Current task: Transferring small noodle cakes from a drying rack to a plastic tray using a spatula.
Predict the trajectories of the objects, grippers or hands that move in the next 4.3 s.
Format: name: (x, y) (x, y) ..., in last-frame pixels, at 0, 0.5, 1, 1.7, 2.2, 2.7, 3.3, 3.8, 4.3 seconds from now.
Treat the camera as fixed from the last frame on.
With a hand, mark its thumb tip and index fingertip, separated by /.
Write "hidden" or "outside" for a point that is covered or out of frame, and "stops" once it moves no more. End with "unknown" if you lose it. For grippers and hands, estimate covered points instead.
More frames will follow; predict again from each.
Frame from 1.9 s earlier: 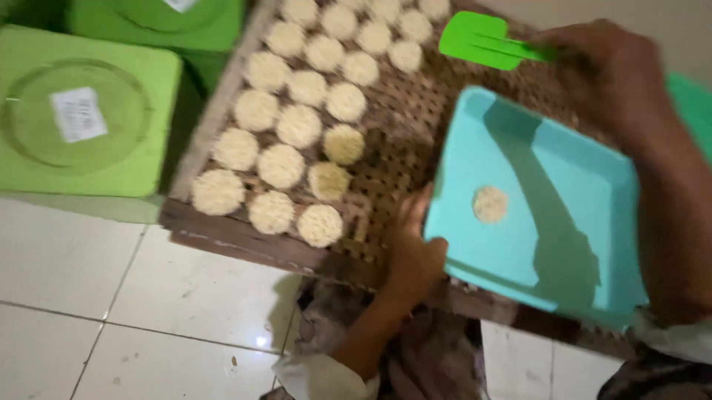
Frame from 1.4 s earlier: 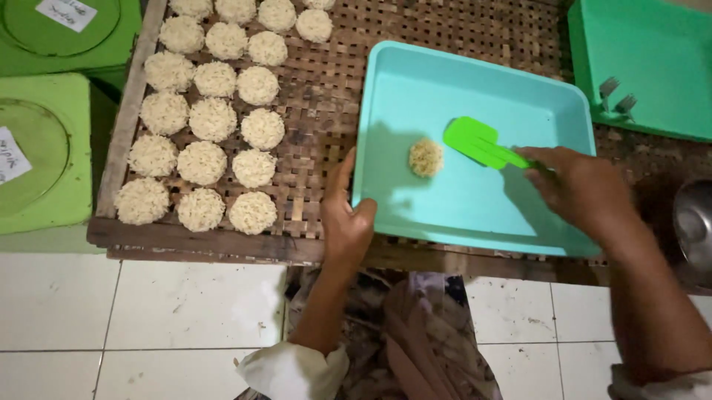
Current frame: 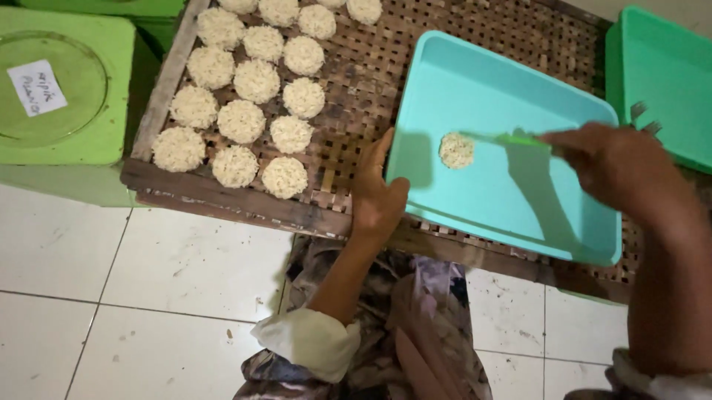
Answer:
bright green spatula: (517, 140) (491, 137) (554, 152) (513, 161) (534, 162) (530, 147) (529, 115) (547, 125) (538, 124)
small round noodle cake: (456, 150) (455, 153) (466, 153) (461, 159) (476, 134) (494, 108) (503, 109) (506, 102) (519, 102)
right hand: (565, 154)/(544, 138) (548, 143)/(522, 132) (592, 174)/(578, 168) (554, 186)/(540, 165) (588, 195)/(571, 172) (594, 189)/(566, 157) (563, 141)/(547, 114) (579, 150)/(576, 129) (580, 159)/(566, 131)

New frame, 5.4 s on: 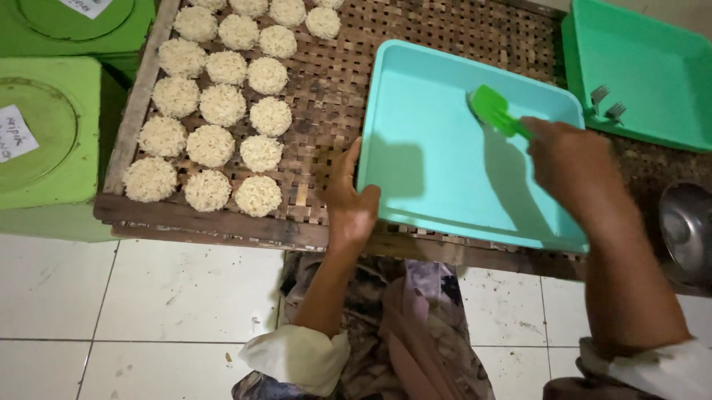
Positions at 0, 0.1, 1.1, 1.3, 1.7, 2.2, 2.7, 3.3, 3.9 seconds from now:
bright green spatula: (506, 120) (539, 102) (536, 97) (525, 121) (523, 106) (534, 99) (528, 110) (528, 130) (522, 104)
right hand: (542, 147)/(526, 119) (569, 132)/(561, 102) (615, 104)/(573, 86) (598, 130)/(560, 115) (586, 109)/(555, 99) (596, 122)/(566, 101) (562, 130)/(550, 115) (594, 159)/(560, 133) (576, 115)/(550, 102)

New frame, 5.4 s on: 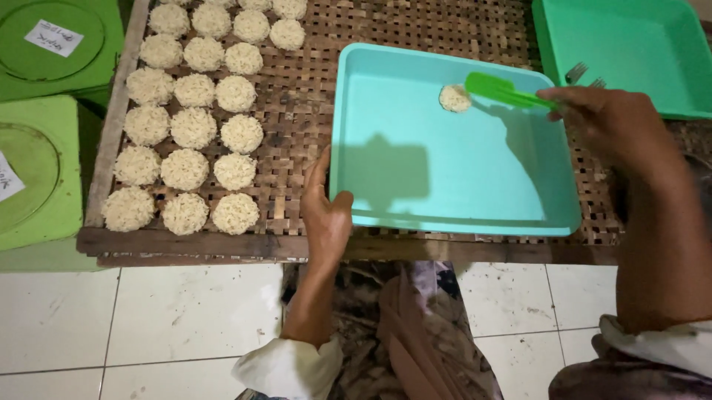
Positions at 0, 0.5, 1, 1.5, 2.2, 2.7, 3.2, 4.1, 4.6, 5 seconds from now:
bright green spatula: (512, 94) (499, 102) (503, 87) (511, 104) (509, 128) (500, 135) (511, 125) (513, 105) (509, 135) (511, 121)
turquoise plastic tray: (453, 142) (456, 139) (460, 140) (475, 160) (472, 164) (463, 160) stops
small round noodle cake: (455, 98) (458, 94) (459, 96) (470, 105) (480, 104) (464, 106) (460, 112) (460, 104) (460, 98) (457, 111)
left hand: (346, 196)/(328, 146) (348, 196)/(329, 148) (347, 197)/(330, 149) (368, 215)/(338, 172) (356, 203)/(337, 171) (359, 207)/(347, 170) (363, 213)/(347, 172) (361, 210)/(333, 167) (365, 215)/(345, 170) (365, 216)/(345, 171)
right hand: (565, 108)/(545, 95) (545, 116)/(525, 98) (545, 88)/(527, 84) (559, 124)/(537, 106) (562, 157)/(541, 131) (551, 167)/(529, 139) (550, 149)/(533, 126) (575, 116)/(543, 102) (560, 164)/(544, 142) (554, 144)/(538, 122)

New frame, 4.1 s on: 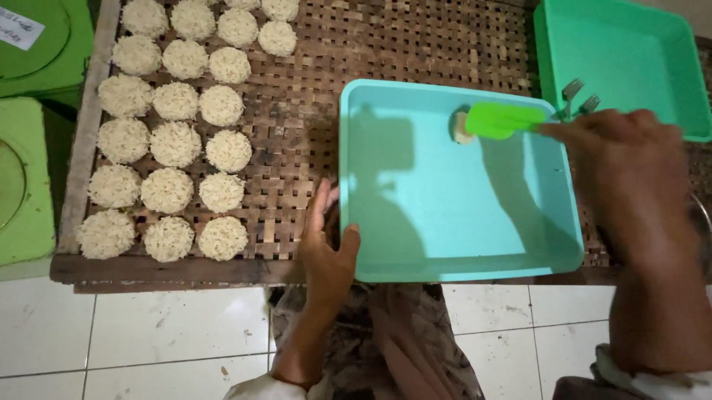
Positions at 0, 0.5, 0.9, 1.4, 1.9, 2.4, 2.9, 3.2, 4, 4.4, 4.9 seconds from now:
bright green spatula: (516, 122) (509, 153) (511, 134) (495, 113) (540, 145) (539, 127) (485, 117) (470, 132) (494, 130) (576, 90) (528, 141)
turquoise plastic tray: (458, 182) (462, 181) (462, 183) (459, 180) (465, 180) (464, 169) (463, 169) (453, 165) (452, 167) (462, 163) (465, 163)
small round noodle cake: (464, 127) (464, 118) (458, 127) (461, 125) (464, 124) (451, 137) (445, 137) (433, 135) (433, 137) (444, 134) (444, 134)
left hand: (353, 228)/(323, 181) (356, 233)/(336, 184) (356, 234)/(337, 185) (354, 231)/(333, 185) (361, 253)/(344, 197) (351, 213)/(333, 174) (348, 214)/(337, 175) (345, 210)/(334, 172) stops
right hand: (579, 141)/(548, 123) (558, 188)/(544, 164) (552, 163)/(539, 138) (557, 123)/(521, 107) (598, 173)/(573, 148) (590, 148)/(570, 122) (547, 113)/(519, 109) (543, 140)/(508, 121) (562, 149)/(532, 122) (630, 150)/(619, 97) (569, 169)/(553, 144)

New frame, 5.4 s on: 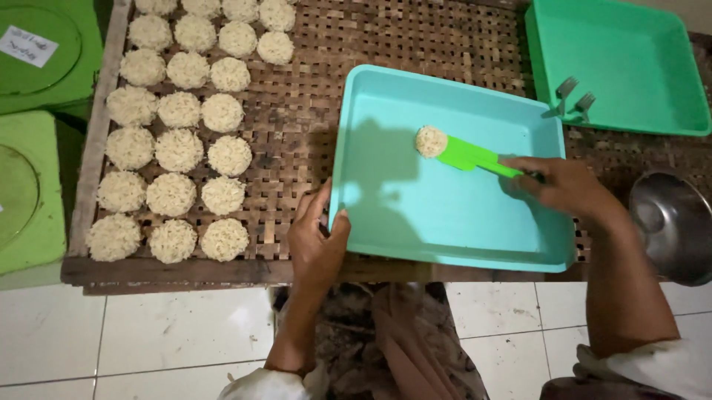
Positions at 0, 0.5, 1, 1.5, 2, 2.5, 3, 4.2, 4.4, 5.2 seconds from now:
bright green spatula: (478, 159) (451, 141) (326, 58) (296, 47) (290, 40) (262, 46) (265, 31) (248, 38) (247, 35) (288, 75)
turquoise plastic tray: (453, 170) (451, 171) (432, 164) (409, 161) (403, 155) (403, 154) (406, 155) (410, 157) (407, 153) (412, 157)
small round noodle cake: (431, 141) (408, 123) (272, 64) (255, 80) (243, 83) (247, 82) (252, 81) (264, 76) stops
right hand: (515, 181)/(506, 164) (481, 159)/(465, 143) (374, 61)/(353, 46) (326, 34)/(318, 24) (324, 15)/(309, 13) (298, 17)/(276, 15) (304, 4)/outside (272, 8)/(251, 2) (286, 5)/outside (333, 62)/(304, 55)

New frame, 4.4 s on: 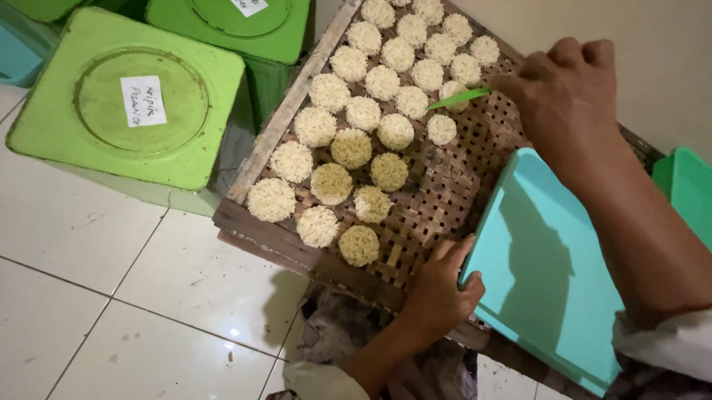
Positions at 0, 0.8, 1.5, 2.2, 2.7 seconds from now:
bright green spatula: (467, 96) (480, 144) (532, 88) (493, 54) (493, 42)
turquoise plastic tray: (574, 273) (577, 280) (578, 274) (559, 266) (558, 262)
right hand: (521, 93)/(500, 73) (535, 158)/(503, 135) (575, 129)/(557, 92) (527, 65)/(533, 74) (528, 60)/(509, 45)

